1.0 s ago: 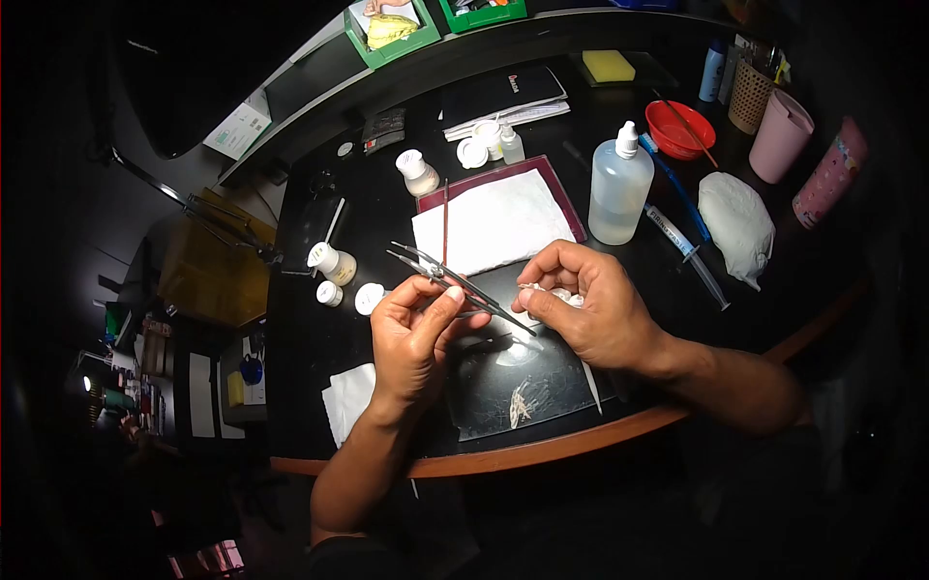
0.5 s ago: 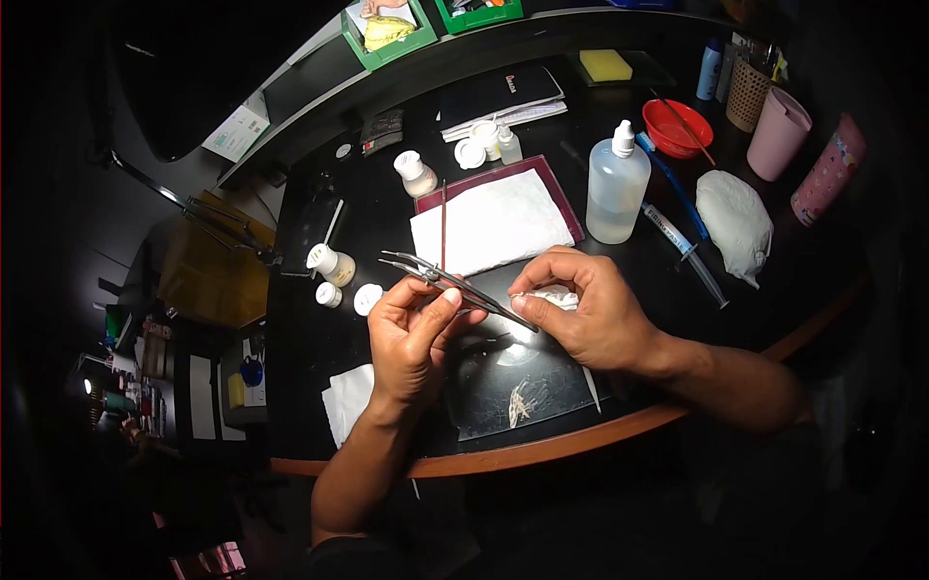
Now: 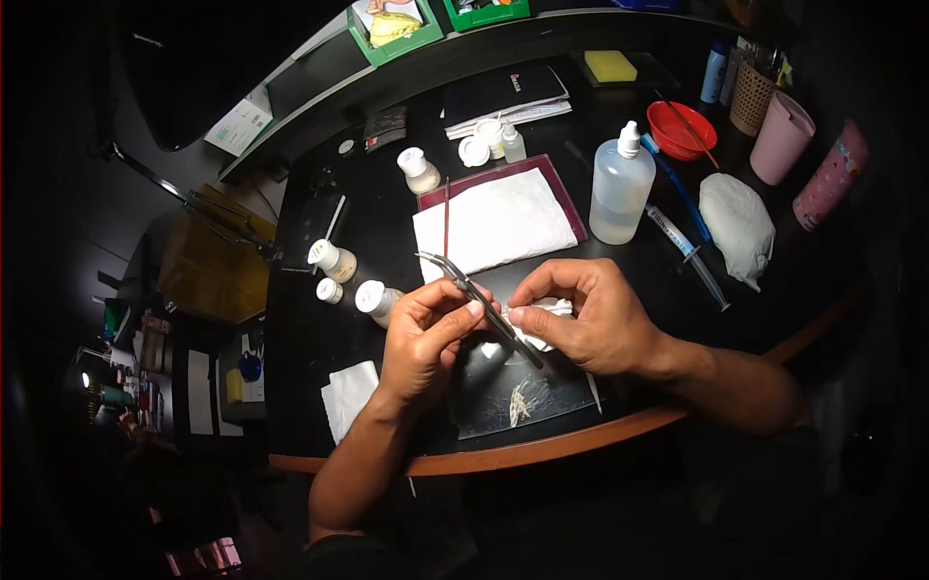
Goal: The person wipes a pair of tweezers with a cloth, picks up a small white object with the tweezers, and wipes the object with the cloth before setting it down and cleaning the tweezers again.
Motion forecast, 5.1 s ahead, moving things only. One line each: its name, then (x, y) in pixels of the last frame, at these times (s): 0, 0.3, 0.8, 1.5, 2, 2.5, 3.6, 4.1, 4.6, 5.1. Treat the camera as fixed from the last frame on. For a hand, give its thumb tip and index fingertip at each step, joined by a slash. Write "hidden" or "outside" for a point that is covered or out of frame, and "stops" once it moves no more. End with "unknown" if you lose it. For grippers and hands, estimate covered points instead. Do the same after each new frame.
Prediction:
metal tweezers: (475, 299) (496, 310) (495, 308) (485, 302) (485, 301) (485, 301) (462, 293) (488, 303) (470, 294) (465, 294)
crumpled white cloth: (543, 318) (543, 319) (543, 319) (548, 322) (550, 326) (551, 330) (556, 330) (557, 331) (564, 319) (565, 317)
left hand: (473, 304)/(482, 294) (486, 313)/(497, 306) (488, 308)/(491, 278) (488, 302)/(487, 278) (485, 303)/(484, 275) (487, 308)/(488, 276) (465, 298)/(464, 267) (489, 310)/(488, 277) (464, 298)/(466, 266) (458, 299)/(459, 268)
right hand: (514, 320)/(509, 305) (517, 317)/(514, 312) (514, 322)/(509, 316) (527, 322)/(511, 301) (532, 327)/(512, 302) (537, 333)/(519, 310) (526, 333)/(529, 331) (530, 330)/(535, 328) (532, 300)/(530, 301) (534, 303)/(532, 303)

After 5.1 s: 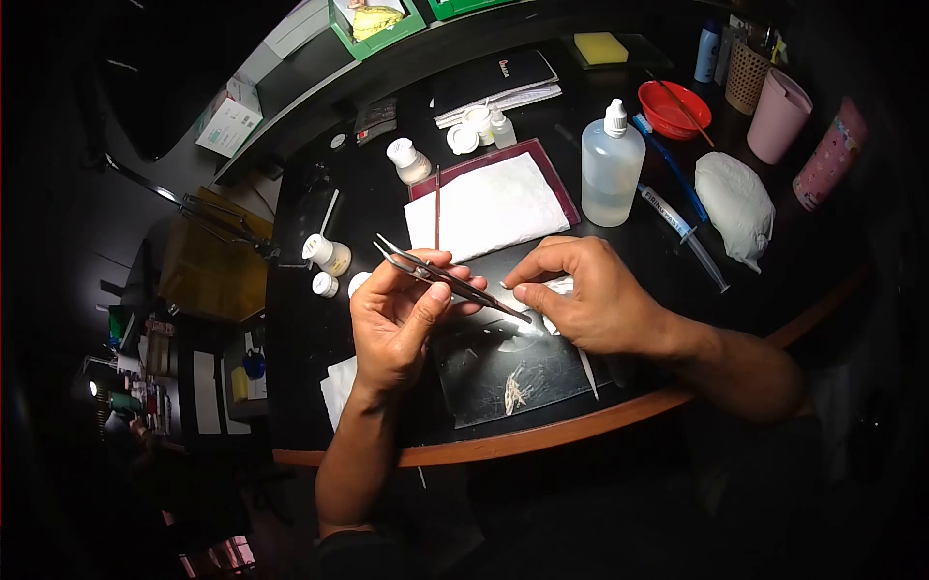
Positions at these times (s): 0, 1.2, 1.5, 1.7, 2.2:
metal tweezers: (451, 281) (452, 286) (446, 296) (432, 296) (427, 275)
crumpled white cloth: (556, 302) (551, 313) (557, 319) (566, 332) hidden
tiny white piece: (502, 283) (491, 265) (492, 276) (496, 282) (510, 334)
right hand: (523, 288)/(521, 288) (525, 278)/(497, 274) (522, 284)/(501, 283) (519, 291)/(504, 290) (531, 335)/(528, 314)

